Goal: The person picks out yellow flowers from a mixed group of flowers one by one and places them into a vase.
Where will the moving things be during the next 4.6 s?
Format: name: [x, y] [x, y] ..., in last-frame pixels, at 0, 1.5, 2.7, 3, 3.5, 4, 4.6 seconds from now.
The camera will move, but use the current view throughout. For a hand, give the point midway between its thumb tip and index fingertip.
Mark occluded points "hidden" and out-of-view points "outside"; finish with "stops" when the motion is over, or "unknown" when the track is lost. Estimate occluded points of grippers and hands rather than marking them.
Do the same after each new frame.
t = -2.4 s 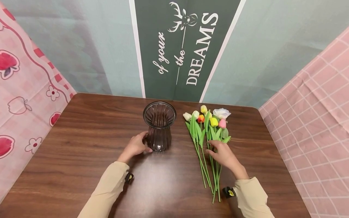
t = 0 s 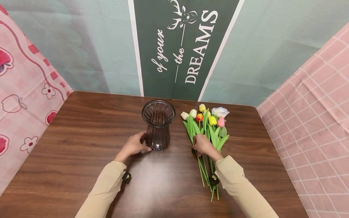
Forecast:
white tulip: [193, 141] [200, 139] [206, 135] [207, 134] [209, 132] [213, 126] [216, 119]
right hand: [199, 148] [207, 147] [212, 144] [212, 142] [213, 140] [214, 134] [215, 128]

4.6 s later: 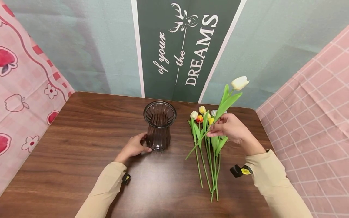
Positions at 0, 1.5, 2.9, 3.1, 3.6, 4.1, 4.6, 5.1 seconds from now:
white tulip: [216, 119] [221, 104] [226, 100] [229, 96] [233, 88] [223, 84] [208, 89] [197, 94]
right hand: [215, 128] [216, 114] [223, 107] [225, 103] [229, 94] [218, 91] [202, 97] [193, 102]

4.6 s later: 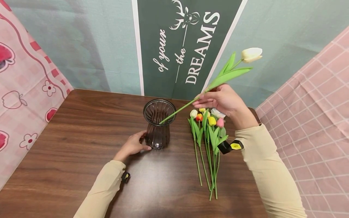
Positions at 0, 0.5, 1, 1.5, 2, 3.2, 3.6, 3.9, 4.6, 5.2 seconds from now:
white tulip: [209, 88] [198, 93] [192, 92] [163, 110] stops
right hand: [203, 95] [193, 101] [187, 102] [183, 112] [188, 112] [205, 121] [207, 126] [205, 131] [201, 140] [199, 143]

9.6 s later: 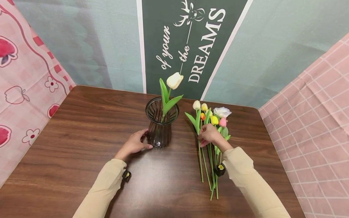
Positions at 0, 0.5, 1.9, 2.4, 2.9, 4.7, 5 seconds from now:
white tulip: [198, 133] [200, 131] [212, 121] [215, 118] [217, 115] [223, 108] [222, 108]
right hand: [203, 138] [206, 136] [217, 127] [220, 124] [221, 121] [225, 114] [224, 114]

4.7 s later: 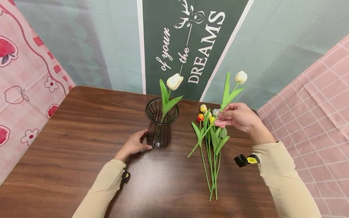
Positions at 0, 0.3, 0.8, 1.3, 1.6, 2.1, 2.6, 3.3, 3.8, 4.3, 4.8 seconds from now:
white tulip: [222, 109] [221, 109] [222, 108] [223, 108] [222, 109] [224, 106] [232, 99] [235, 89] [236, 87] [239, 84] [231, 83]
right hand: [225, 115] [224, 115] [224, 114] [222, 115] [222, 115] [224, 113] [232, 105] [233, 95] [235, 92] [238, 89] [230, 88]

